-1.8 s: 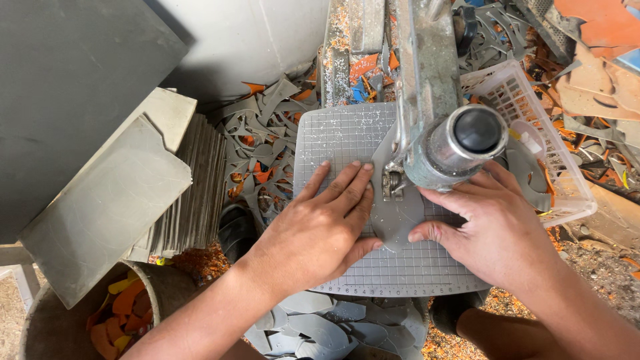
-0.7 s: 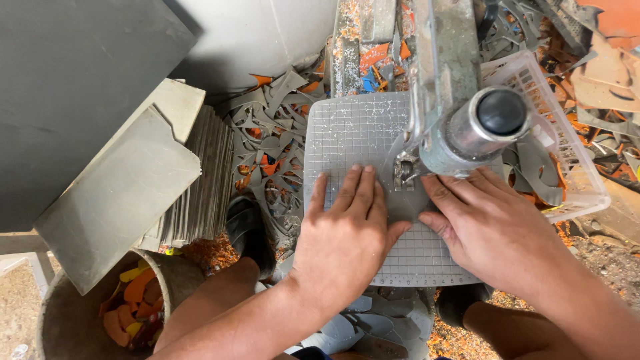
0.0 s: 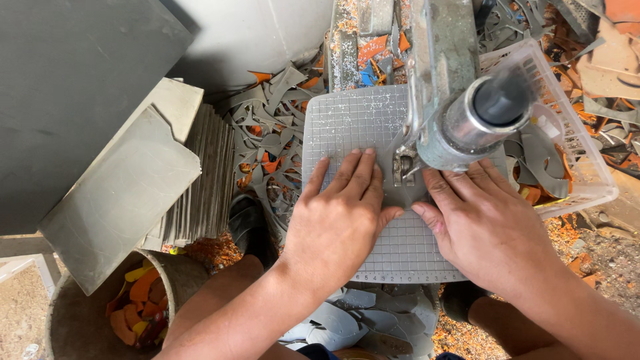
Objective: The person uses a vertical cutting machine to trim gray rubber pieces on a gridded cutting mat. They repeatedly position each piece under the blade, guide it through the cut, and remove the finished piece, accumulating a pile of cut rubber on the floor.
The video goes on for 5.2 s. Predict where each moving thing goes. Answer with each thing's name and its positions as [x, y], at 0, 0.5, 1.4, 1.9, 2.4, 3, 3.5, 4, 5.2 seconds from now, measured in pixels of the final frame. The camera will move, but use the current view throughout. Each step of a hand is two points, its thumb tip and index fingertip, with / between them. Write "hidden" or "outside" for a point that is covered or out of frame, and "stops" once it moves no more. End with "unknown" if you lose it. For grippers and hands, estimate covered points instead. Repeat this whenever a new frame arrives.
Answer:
gray rubber piece: [402, 175] [401, 168] [402, 158] [401, 152] [401, 147] [402, 143] [405, 105] hidden hidden
left hand: [395, 214]/[374, 169] [394, 209]/[375, 161] [390, 196]/[381, 144] [390, 189]/[383, 138] [391, 183]/[383, 132] [390, 177]/[387, 129] [379, 129]/[389, 101] [362, 128]/[360, 107] [288, 193]/[279, 181]
right hand: [420, 212]/[431, 170] [422, 207]/[436, 172] [425, 203]/[438, 171] [425, 204]/[439, 168] [425, 205]/[439, 171] [427, 202]/[438, 169] [468, 165]/[473, 142] [521, 114]/[549, 54] [357, 269]/[358, 254]

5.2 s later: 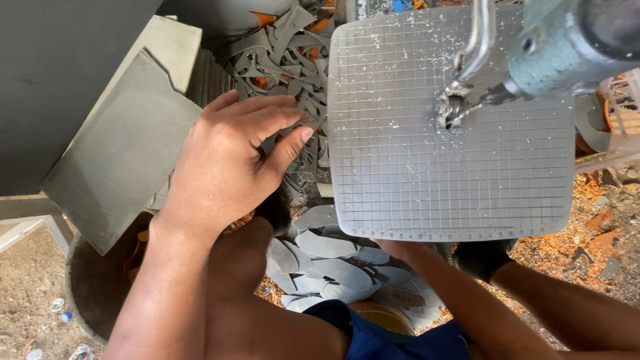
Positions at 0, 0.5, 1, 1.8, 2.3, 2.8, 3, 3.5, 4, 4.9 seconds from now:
gray rubber piece: hidden hidden [456, 189] [438, 142] [438, 141] [456, 142] [461, 140] [464, 133] [472, 124] [461, 133]
left hand: [310, 134]/[299, 121] [306, 144]/[296, 128] [408, 217]/[408, 183] [398, 160]/[394, 112] [400, 160]/[394, 110] [418, 169]/[405, 121] [424, 172]/[415, 126] [437, 169]/[425, 133] [447, 165]/[436, 134] [427, 202]/[433, 147]
right hand: [368, 230]/[369, 215] [406, 240]/[385, 220] [497, 201]/[521, 164] [485, 195]/[476, 168] [492, 184]/[477, 162] [500, 166]/[511, 136] [504, 154]/[525, 124] [516, 133]/[533, 114] [499, 250]/[501, 224] [491, 176]/[496, 133]

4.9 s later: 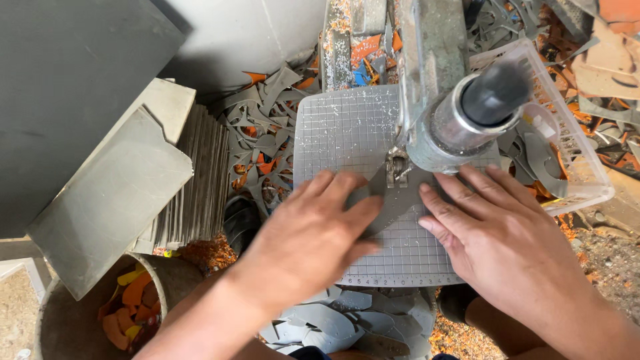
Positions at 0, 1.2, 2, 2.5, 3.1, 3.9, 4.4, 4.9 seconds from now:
gray rubber piece: [398, 192] [387, 174] [386, 159] [380, 159] [372, 151] [366, 140] [359, 136] [357, 136]
left hand: [373, 254]/[374, 206] [396, 246]/[381, 203] [403, 256]/[376, 188] [374, 237]/[370, 178] [376, 233]/[368, 173] [378, 228]/[365, 166] [382, 224]/[364, 163] [382, 223]/[363, 160]
right hand: [428, 227]/[429, 190] [419, 191]/[419, 174] [408, 207]/[419, 189] [397, 233]/[417, 206] [407, 223]/[414, 197] [431, 210]/[421, 184] [435, 192]/[423, 175] [435, 187]/[421, 180]

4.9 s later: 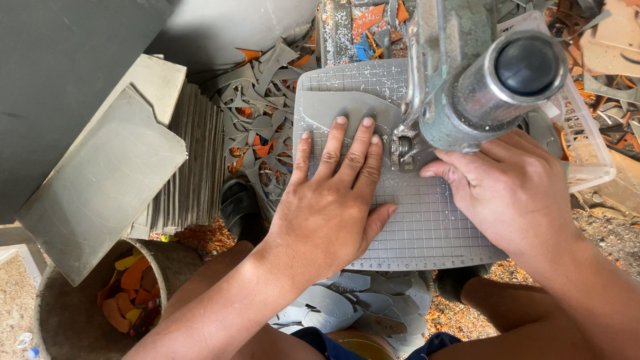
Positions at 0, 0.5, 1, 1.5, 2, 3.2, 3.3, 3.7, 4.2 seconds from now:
gray rubber piece: [366, 116] [364, 115] [363, 111] [358, 100] hidden hidden hidden hidden hidden
gray rubber piece: hidden hidden hidden hidden hidden hidden [435, 313] [524, 203] [429, 192]
left hand: [390, 208]/[372, 141] [391, 205]/[370, 138] [392, 203]/[370, 134] [392, 195]/[370, 124] [334, 152]/[340, 136] [245, 150]/[228, 139] [245, 152]/[229, 141] [315, 185]/[295, 176] [389, 257]/[383, 209]
right hand: [446, 170]/[433, 163] [447, 162]/[431, 158] [449, 160]/[433, 154] [451, 141]/[456, 133] [497, 100]/[517, 78] [435, 277]/[415, 261] [476, 339]/[479, 341] [544, 245]/[531, 225] [485, 217]/[475, 173]

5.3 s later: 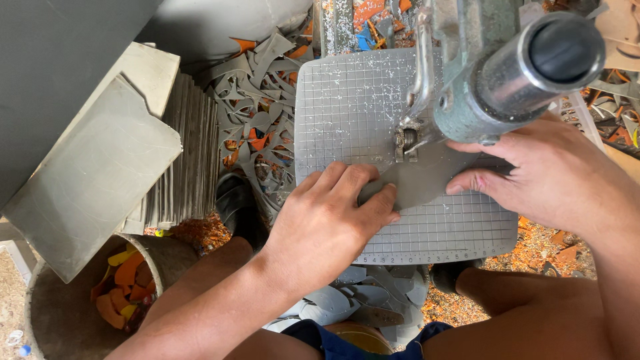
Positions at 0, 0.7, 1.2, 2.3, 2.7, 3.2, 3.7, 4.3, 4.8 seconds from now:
gray rubber piece: [420, 177] [407, 175] [403, 171] [414, 166] [414, 163] [418, 164] [414, 162] [411, 157] [411, 151]
left hand: [391, 223]/[387, 192] [368, 196]/[357, 167] [356, 174]/[334, 142] [393, 224]/[366, 169] [384, 209]/[369, 152] [373, 190]/[367, 138] [364, 167]/[373, 125] [430, 218]/[387, 180] [416, 210]/[384, 169]
right hand: [455, 191]/[454, 143] [436, 200]/[456, 154] [420, 205]/[454, 170] [466, 220]/[460, 178] [447, 221]/[453, 179] [425, 223]/[442, 184] [399, 222]/[426, 189] [439, 202]/[443, 155] [427, 200]/[441, 154]

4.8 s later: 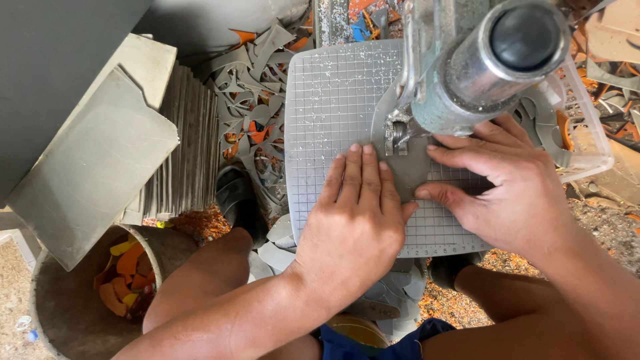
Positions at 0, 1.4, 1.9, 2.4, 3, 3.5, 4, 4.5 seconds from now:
gray rubber piece: [405, 145] [408, 135] [405, 128] [397, 125] [395, 119] [395, 111] [392, 66] hidden
left hand: [409, 205]/[378, 163] [384, 184]/[379, 134] [377, 176]/[376, 123] [376, 164]/[374, 132] [375, 154]/[377, 121] [373, 146]/[376, 110] [345, 92]/[351, 60] [238, 120]/[231, 104]
right hand: [421, 195]/[436, 149] [402, 179]/[435, 150] [409, 175]/[437, 151] [422, 172]/[429, 143] [419, 171]/[428, 142] [419, 168]/[427, 140] [499, 109]/[511, 66] [412, 252]/[410, 231]

